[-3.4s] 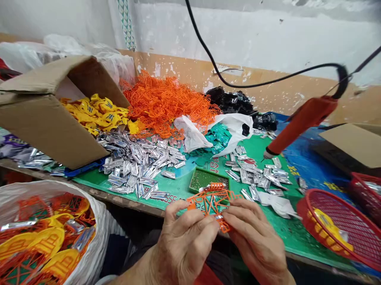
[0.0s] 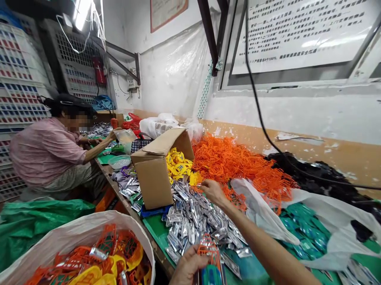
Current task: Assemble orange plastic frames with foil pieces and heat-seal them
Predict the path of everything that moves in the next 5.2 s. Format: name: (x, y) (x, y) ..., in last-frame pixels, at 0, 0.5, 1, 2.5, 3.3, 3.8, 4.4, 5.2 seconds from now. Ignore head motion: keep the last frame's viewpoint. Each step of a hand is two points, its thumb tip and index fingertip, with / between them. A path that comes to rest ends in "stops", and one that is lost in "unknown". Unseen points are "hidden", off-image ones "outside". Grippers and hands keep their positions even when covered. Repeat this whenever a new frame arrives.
orange plastic frame with teal canopy and silver side pieces: (210, 261) (215, 265) (221, 269) outside outside outside outside outside
yellow plastic nose cover: hidden hidden (221, 192) outside outside outside outside outside
right hand: (198, 186)/(200, 184) (190, 175)/(192, 173) (217, 195)/(217, 186) outside outside outside outside outside

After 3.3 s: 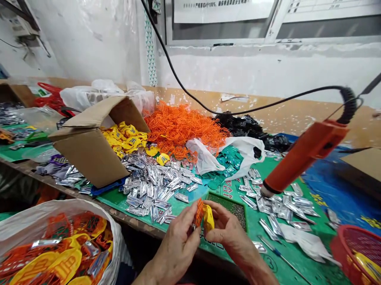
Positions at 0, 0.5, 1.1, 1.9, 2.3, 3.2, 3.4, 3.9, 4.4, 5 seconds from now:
orange plastic frame with teal canopy and silver side pieces: (199, 215) (205, 212) (204, 214) (204, 219) (200, 255) (205, 265) (204, 267) (204, 264) (204, 263) (204, 259)
yellow plastic nose cover: (208, 218) (225, 225) (225, 225) (220, 226) (205, 217) (209, 226) (208, 226) (207, 225) stops
orange corded electric screwdriver: (304, 155) (304, 155) (304, 155) (304, 155) (304, 155) (304, 155) (308, 153) (261, 163) (248, 165) (243, 164)
left hand: (199, 225)/(203, 200) (203, 238)/(225, 216) (207, 242)/(225, 223) (204, 251)/(225, 232) (206, 231)/(211, 221) (213, 228)/(214, 235) (211, 229)/(213, 234) (209, 229)/(211, 235) (210, 227)/(211, 235) (210, 226)/(210, 231)
right hand: (208, 238)/(203, 203) (216, 248)/(222, 206) (212, 249)/(220, 210) (208, 242)/(219, 207) (208, 221)/(204, 203) (324, 182)/outside (297, 156)/(303, 145) (234, 171)/(239, 166) (224, 172)/(227, 174) (220, 171)/(223, 172)

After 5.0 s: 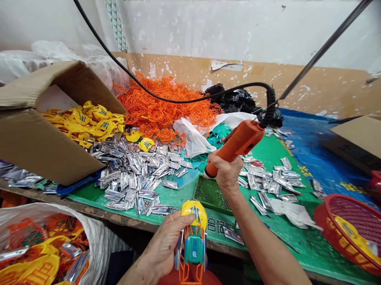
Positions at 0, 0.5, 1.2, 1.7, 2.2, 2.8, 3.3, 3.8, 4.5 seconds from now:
orange corded electric screwdriver: (236, 145) (235, 145) (251, 143) hidden (272, 175) (280, 183) hidden (241, 148) (235, 147)
right hand: (210, 155)/(214, 154) (208, 156)/(213, 156) (218, 152)/(222, 151) (224, 183)/(240, 149) (218, 187)/(233, 152) (213, 192)/(228, 160) (236, 176)/(246, 149) (214, 155)/(217, 157) (210, 156)/(212, 156)

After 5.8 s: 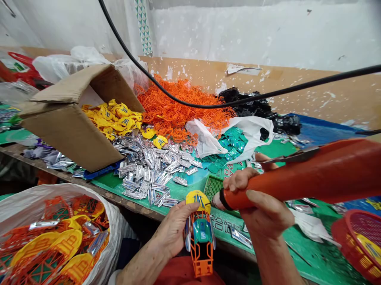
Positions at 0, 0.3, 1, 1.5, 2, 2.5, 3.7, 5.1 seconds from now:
orange plastic frame with teal canopy and silver side pieces: (201, 237) (201, 237) (200, 236) (200, 239) (202, 242) (198, 247) (195, 242) (207, 241)
yellow plastic nose cover: (198, 200) (197, 200) (197, 200) (196, 203) (204, 206) (204, 211) (200, 207) (207, 204)
orange corded electric screwdriver: (304, 178) (303, 179) (306, 184) (293, 189) (307, 160) (253, 149) (250, 149) (309, 182)
left hand: (202, 204)/(204, 205) (202, 203)/(202, 204) (202, 203)/(202, 206) (203, 206)/(202, 207) (209, 208)/(208, 214) (208, 215)/(208, 222) (199, 211)/(204, 211) (207, 208)/(208, 210)
right hand: (247, 189)/(260, 164) (243, 193)/(258, 163) (237, 195)/(255, 164) (226, 196)/(243, 171) (251, 166)/(267, 150) (226, 155)/(230, 156) (224, 155)/(227, 156) (238, 194)/(254, 161)

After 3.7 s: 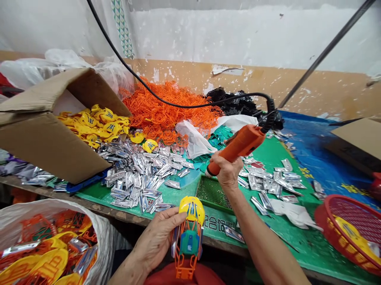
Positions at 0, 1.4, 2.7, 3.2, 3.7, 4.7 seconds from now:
orange plastic frame with teal canopy and silver side pieces: (189, 245) (200, 244) (194, 248) (187, 251) (186, 240) outside
yellow plastic nose cover: (192, 209) (199, 206) (205, 213) (208, 217) (208, 221) (139, 248)
orange corded electric screwdriver: (237, 147) (285, 183) (310, 130) (348, 118) stops
left hand: (191, 214)/(196, 212) (198, 209)/(200, 211) (195, 212)/(194, 213) unknown
right hand: (213, 154)/(216, 156) (224, 194)/(237, 160) (238, 189)/(268, 168) (207, 218)/(199, 212) (202, 202)/(196, 207) (134, 236)/(140, 230)

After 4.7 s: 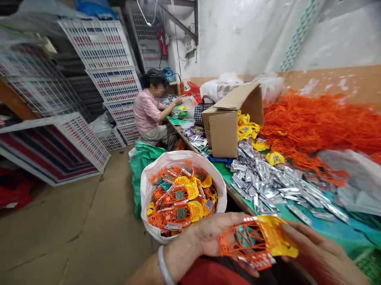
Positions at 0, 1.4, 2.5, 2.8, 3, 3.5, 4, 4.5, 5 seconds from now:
bare orange plastic frame: hidden hidden (333, 167) (329, 167) (347, 161) (354, 234) (349, 242) (341, 239) (346, 245)
right hand: (274, 222)/(265, 221) (368, 232)/(352, 227) outside outside outside outside outside outside/(377, 252) outside

